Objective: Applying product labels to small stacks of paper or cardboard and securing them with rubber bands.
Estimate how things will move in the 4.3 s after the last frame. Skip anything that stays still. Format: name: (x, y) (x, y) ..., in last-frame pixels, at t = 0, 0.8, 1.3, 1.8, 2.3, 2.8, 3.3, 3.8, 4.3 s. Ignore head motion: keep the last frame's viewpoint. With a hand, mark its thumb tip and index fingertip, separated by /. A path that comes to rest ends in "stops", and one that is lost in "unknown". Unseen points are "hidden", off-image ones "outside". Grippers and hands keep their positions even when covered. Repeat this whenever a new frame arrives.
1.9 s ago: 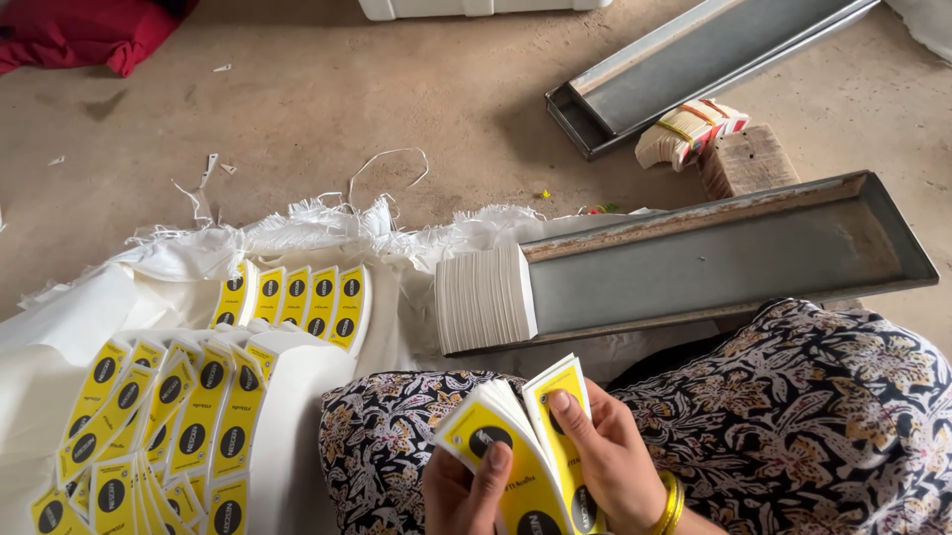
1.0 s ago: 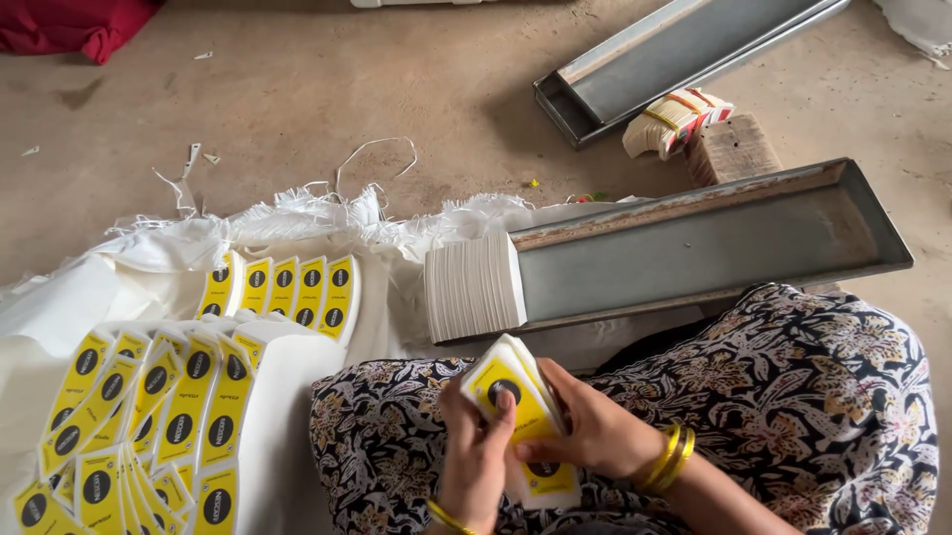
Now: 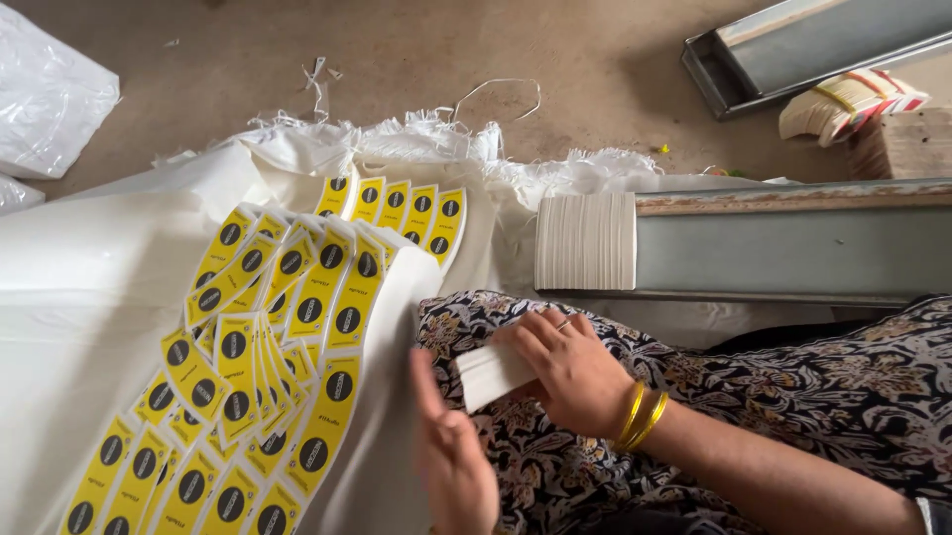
stack of yellow Nescafe paper cup blanks: (495, 374) (509, 373) (504, 375) (488, 367) (663, 229) (642, 235) stops
left hand: (438, 411)/(412, 354) (480, 341)/(453, 295) (462, 351)/(441, 314) (468, 393)/(465, 337) (604, 208)/(619, 157) (609, 216)/(610, 198) (625, 284)/(634, 215) (643, 288)/(643, 207) (656, 268)/(643, 195)
right hand: (528, 388)/(501, 333) (540, 361)/(510, 289) (498, 401)/(485, 328) (505, 397)/(505, 328) (663, 246)/(688, 230) (631, 236)/(669, 225) (645, 242)/(668, 191) (656, 242)/(671, 189) (658, 243)/(670, 197)

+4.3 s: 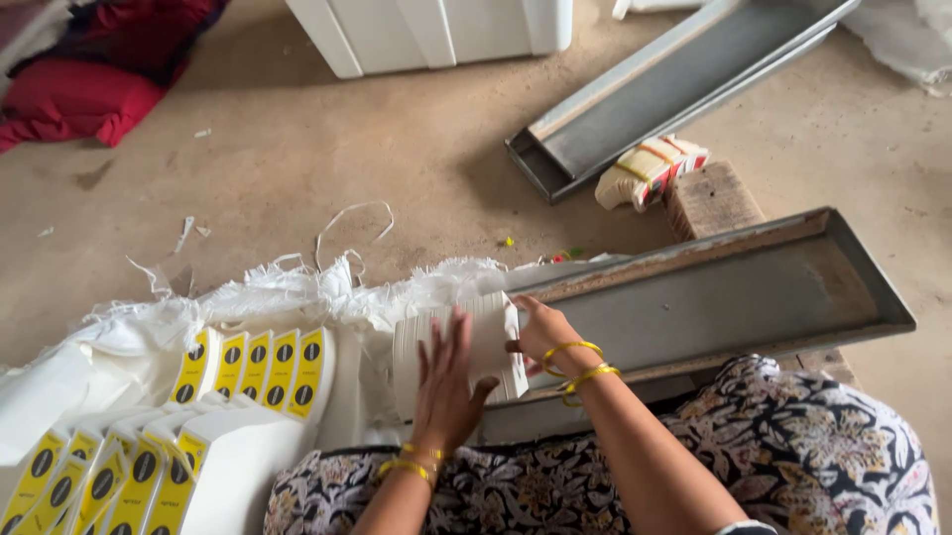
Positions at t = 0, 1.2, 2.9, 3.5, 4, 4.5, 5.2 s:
stack of yellow Nescafe paper cup blanks: (498, 345) (499, 349) (498, 345) (486, 375) (486, 375) hidden hidden
left hand: (505, 382)/(470, 318) (473, 414)/(484, 360) (478, 338)/(452, 296) unknown
right hand: (507, 351)/(512, 300) (500, 346)/(504, 307) (500, 356)/(509, 305) outside outside (453, 417)/(450, 401) (282, 333)/(297, 320)

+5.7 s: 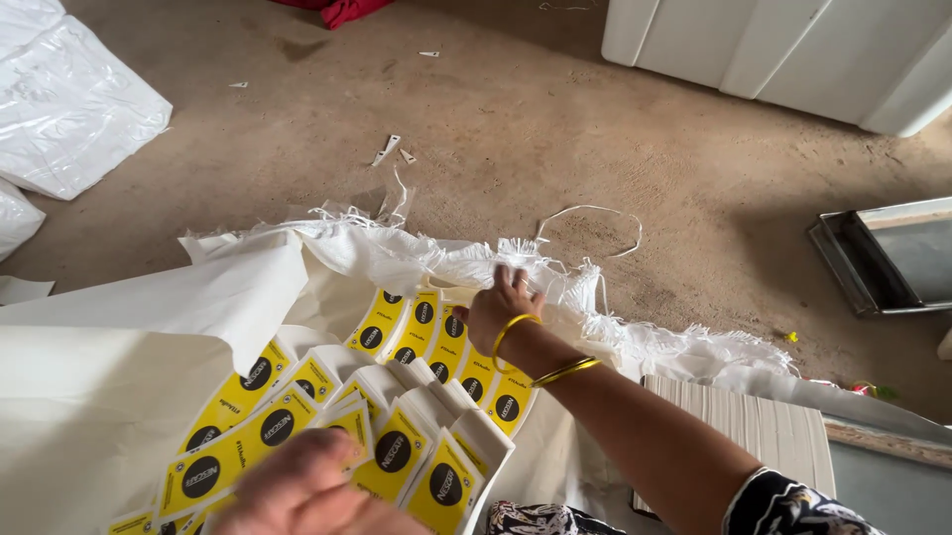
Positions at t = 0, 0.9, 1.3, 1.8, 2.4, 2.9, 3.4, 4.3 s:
stack of yellow Nescafe paper cup blanks: (466, 354) (466, 362) (463, 354) (477, 353) (474, 344) (568, 353) outside outside
left hand: (371, 423)/(356, 422) (399, 377)/(370, 366) (416, 374)/(385, 362) (420, 367)/(390, 353) (408, 383)/(381, 344) (454, 372)/(423, 341) outside outside
right hand: (452, 311)/(486, 320) (441, 315)/(466, 322) (421, 325)/(441, 322) (444, 301)/(450, 301) (440, 292)/(449, 287) (559, 285)/(566, 281) outside outside

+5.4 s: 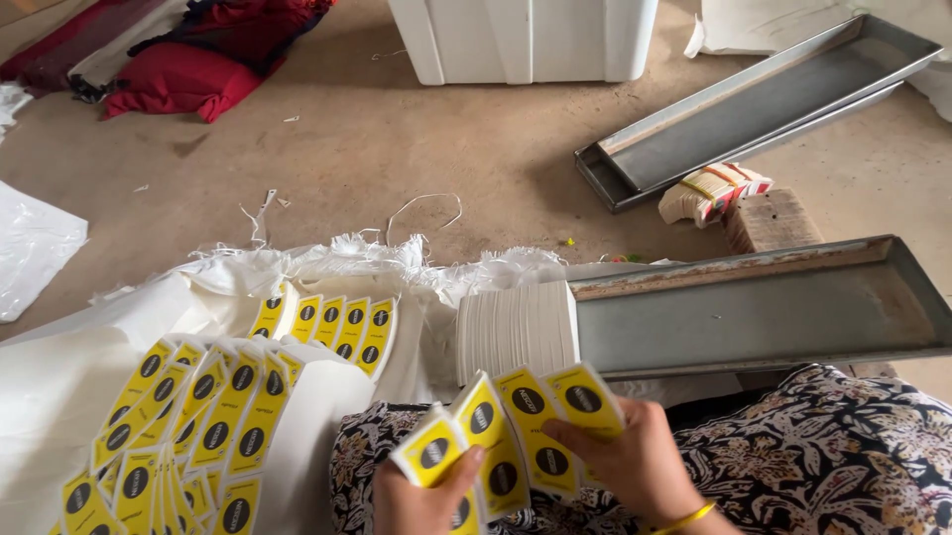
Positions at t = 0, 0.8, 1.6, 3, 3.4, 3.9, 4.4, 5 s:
stack of yellow Nescafe paper cup blanks: (506, 443) (504, 400) (554, 402) (520, 412) (548, 424) (398, 519) (411, 504) (427, 484)
left hand: (475, 456)/(465, 435) (437, 450)/(430, 419) (540, 380)/(532, 370) (510, 392)/(504, 386) (515, 391)/(481, 368) outside/(342, 504) outside/(340, 496) (388, 463)/(368, 437)
right hand: (554, 428)/(561, 420) (637, 350)/(629, 351) (573, 394)/(574, 377) (596, 373)/(579, 388) (546, 443)/(541, 398) (455, 519)/(409, 464) (463, 502)/(426, 453) (485, 403)/(446, 376)

